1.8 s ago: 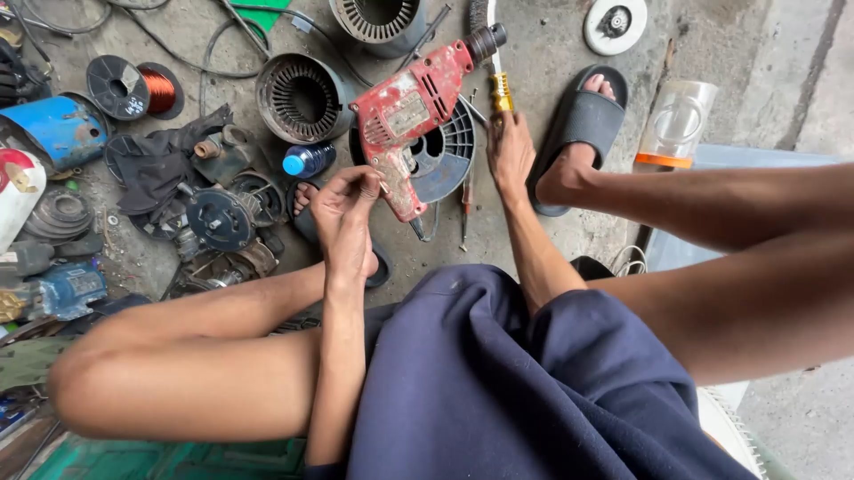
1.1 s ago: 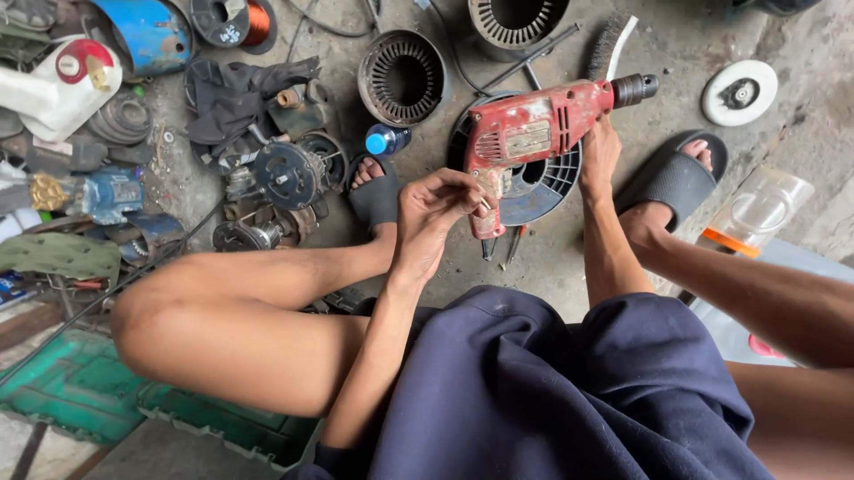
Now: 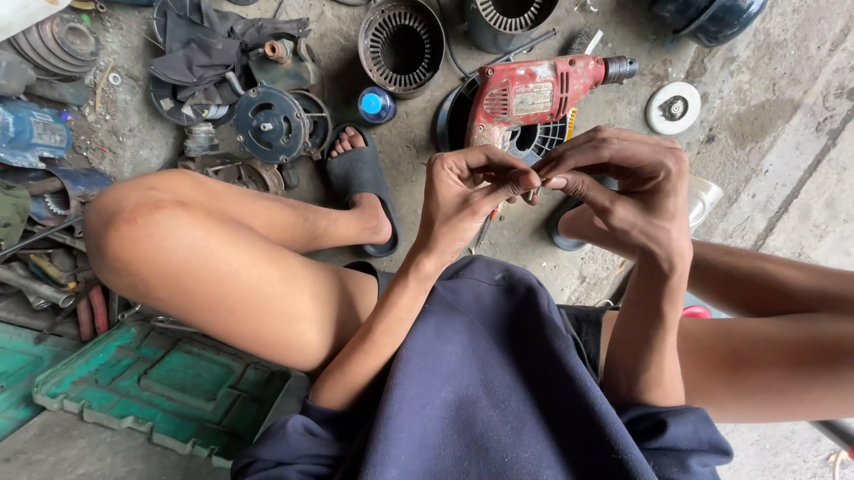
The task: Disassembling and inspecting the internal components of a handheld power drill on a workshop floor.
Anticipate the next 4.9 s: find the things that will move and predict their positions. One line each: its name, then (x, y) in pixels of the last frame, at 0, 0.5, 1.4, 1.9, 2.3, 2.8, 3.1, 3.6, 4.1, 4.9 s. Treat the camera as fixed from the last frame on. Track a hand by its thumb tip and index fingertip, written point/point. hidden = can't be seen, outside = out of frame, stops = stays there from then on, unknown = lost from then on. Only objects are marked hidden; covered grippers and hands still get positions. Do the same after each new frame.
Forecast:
white finned fan disc: (673, 108) (673, 108) (673, 108) (673, 108) (673, 108) (673, 108) (673, 108) (673, 108) (713, 112) (641, 92)
small metal screws: (536, 185) (497, 157) (487, 118) (485, 123) (485, 123) (481, 116) (486, 108) (490, 109) (494, 115) (496, 118)
left hand: (534, 187)/(530, 177) (494, 153)/(491, 142) (487, 103)/(483, 111) (486, 108)/(480, 116) (486, 109)/(480, 117) (475, 106)/(475, 103) (485, 105)/(483, 104) (488, 102)/(485, 101) (488, 105)/(487, 104) (493, 106)/(489, 112)
right hand: (548, 190)/(554, 175) (709, 109)/(727, 111) (545, 141)/(543, 137) (622, 103)/(615, 101) (689, 100)/(671, 103) (663, 116)/(675, 104) (667, 109)/(673, 107) (654, 110)/(694, 117) (710, 127)/(699, 136) (637, 115)/(645, 120)

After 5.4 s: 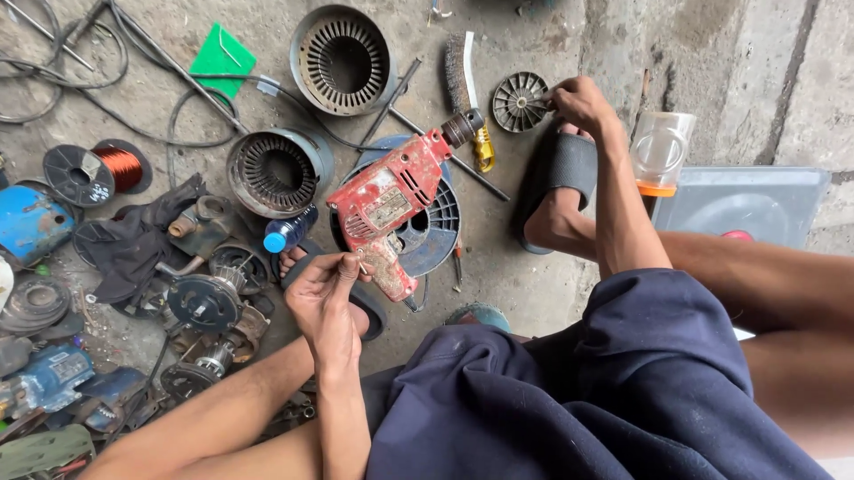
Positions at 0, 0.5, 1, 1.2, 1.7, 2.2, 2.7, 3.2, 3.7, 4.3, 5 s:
right hand: (551, 93)/(546, 101) (503, 119)/(516, 114) (504, 117)/(518, 109) (514, 121)/(526, 115) (524, 119)/(529, 126) (517, 115)/(539, 108) (514, 111)/(519, 114) (504, 108)/(516, 100) (514, 85)/(524, 78) (555, 67)/(551, 78) (516, 112)/(542, 85)

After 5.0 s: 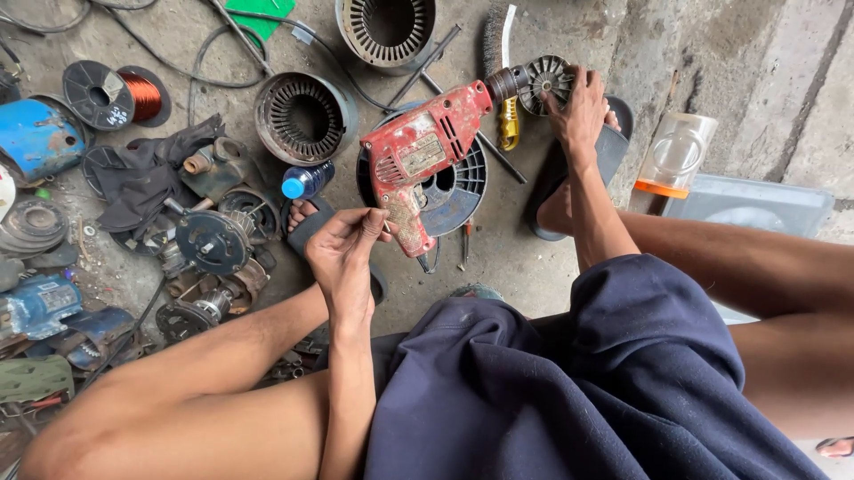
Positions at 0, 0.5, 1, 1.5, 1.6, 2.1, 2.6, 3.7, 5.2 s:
red power drill: (423, 144) (423, 144) (423, 144) (423, 144) (423, 144) (423, 144) (423, 144) (423, 144) (426, 127)
screwdriver with clear and red handle: (467, 228) (467, 228) (467, 228) (467, 228) (467, 228) (467, 228) (467, 228) (467, 228) (356, 337)
small metal screws: (388, 219) (398, 211) (413, 201) hidden hidden hidden hidden hidden hidden
left hand: (381, 216)/(383, 213) (393, 215)/(388, 204) (413, 200)/(414, 188) (315, 198)/(361, 202) (318, 197)/(361, 204) (328, 189)/(369, 198) (318, 202)/(353, 203) (386, 226)/(368, 209) (403, 212)/(364, 186)
right hand: (541, 94)/(571, 70) (569, 72)/(573, 52) (430, 211)/(418, 192) (604, 47)/(609, 42) (553, 97)/(558, 88) (536, 98)/(547, 95) (566, 68)/(572, 65) (536, 178)/(540, 176) (419, 235)/(429, 217)

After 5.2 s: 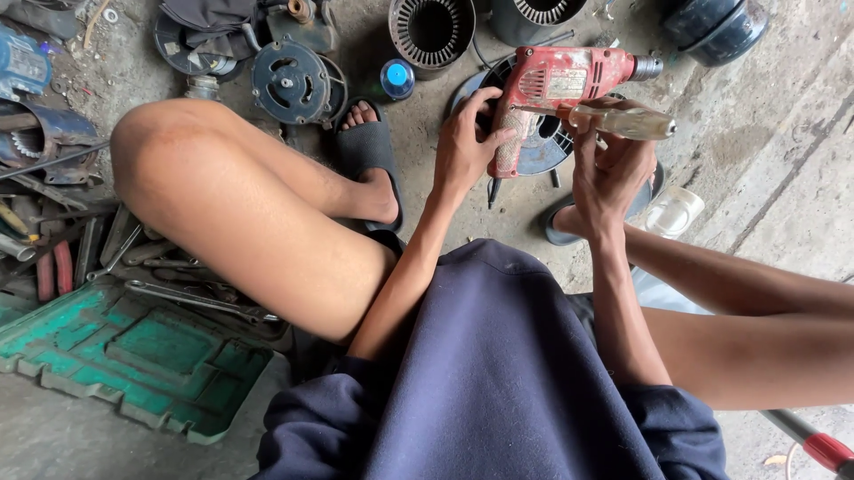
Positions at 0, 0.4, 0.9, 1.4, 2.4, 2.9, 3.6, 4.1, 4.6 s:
red power drill: (563, 80) (565, 77) (566, 79) (558, 74) (555, 72) (557, 73) (544, 78) (543, 66) (550, 75)
screwdriver with clear and red handle: (594, 120) (588, 122) (554, 135) (542, 128) (540, 121) (559, 124) (792, 144) (846, 188) (794, 179)
left hand: (509, 134)/(498, 92) (510, 134)/(499, 89) (526, 131)/(530, 85) (535, 125)/(525, 104) (496, 123)/(508, 84) (502, 109)/(507, 90) (495, 92)/(491, 102) (486, 86)/(489, 90) (486, 82)/(484, 90)
right hand: (585, 120)/(616, 101) (574, 128)/(600, 102) (543, 143)/(577, 113) (538, 120)/(573, 100) (545, 122)/(551, 81) (580, 112)/(587, 78) (753, 142)/(789, 105) (764, 178)/(799, 155) (753, 173)/(791, 150)

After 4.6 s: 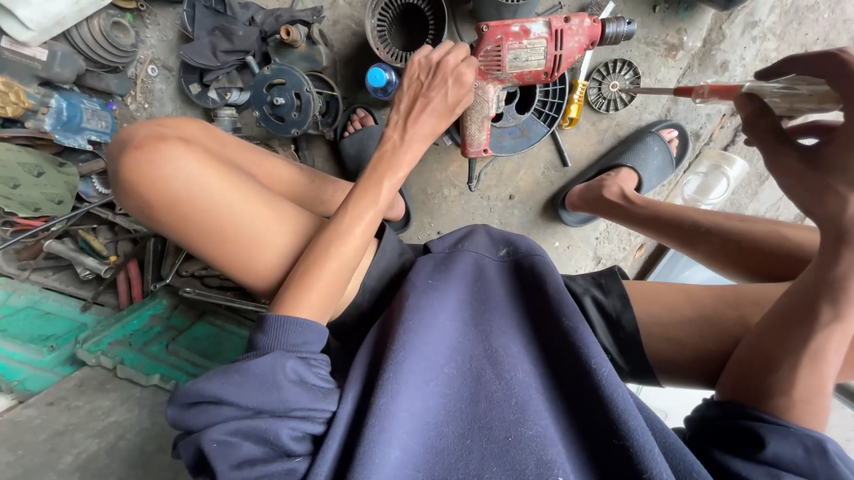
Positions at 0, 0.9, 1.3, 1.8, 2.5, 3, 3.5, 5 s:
red power drill: (526, 52) (525, 50) (523, 51) (524, 53) (541, 60) (549, 63) (543, 56) (536, 51)
screwdriver with clear and red handle: (737, 93) (716, 96) (711, 98) (714, 96) (634, 90) (618, 88) (613, 68) (616, 59)
left hand: (462, 71)/(461, 78) (467, 77)/(465, 87) (469, 75)/(467, 88) (478, 78)/(470, 71) (538, 88)/(546, 15) (545, 89)/(557, 19) (545, 85)/(539, 10) (500, 98)/(488, 42)
right hand: (741, 104)/(774, 69) (722, 109)/(745, 72) (721, 109)/(745, 72) (722, 102)/(749, 68) (643, 99)/(661, 75) (605, 100)/(631, 53) (635, 91)/(627, 34) (630, 79)/(634, 30)

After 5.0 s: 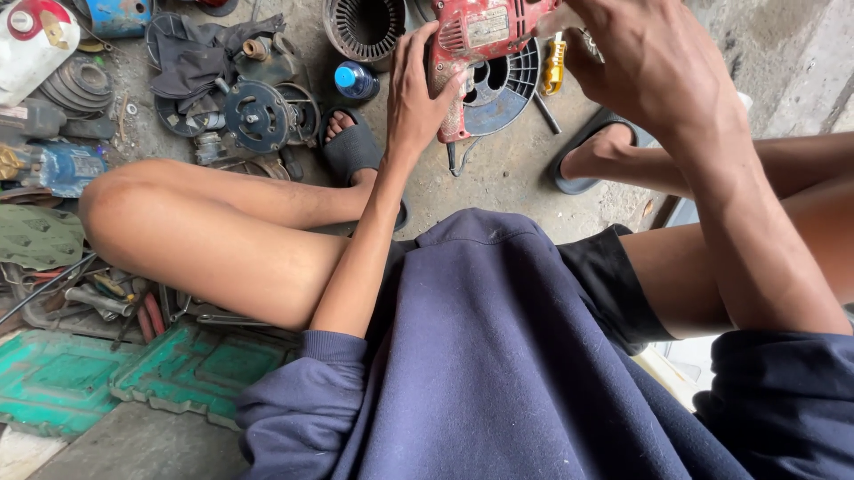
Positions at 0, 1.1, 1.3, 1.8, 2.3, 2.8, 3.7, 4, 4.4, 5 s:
red power drill: (486, 24) (466, 32) (466, 32) (466, 32) (466, 32) (474, 32) (488, 26) (498, 39) (498, 40) (491, 39)
screwdriver with clear and red handle: (560, 19) (597, 91) (593, 97) (516, 142) (391, 167) (446, 124) (604, 1) outside outside outside
left hand: (462, 78)/(436, 24) (521, 113)/(522, 101) (505, 115)/(509, 112) (475, 97)/(479, 90) (377, 66)/(394, 97) (466, 98)/(432, 83) (534, 70)/outside (514, 76)/outside (517, 75)/outside (513, 73)/outside
right hand: (580, 36)/outside (622, 57)/(631, 64) (626, 68)/(633, 70) (521, 168)/(520, 162) (526, 61)/(528, 58) (523, 32)/outside (605, 9)/outside (605, 8)/outside outside outside

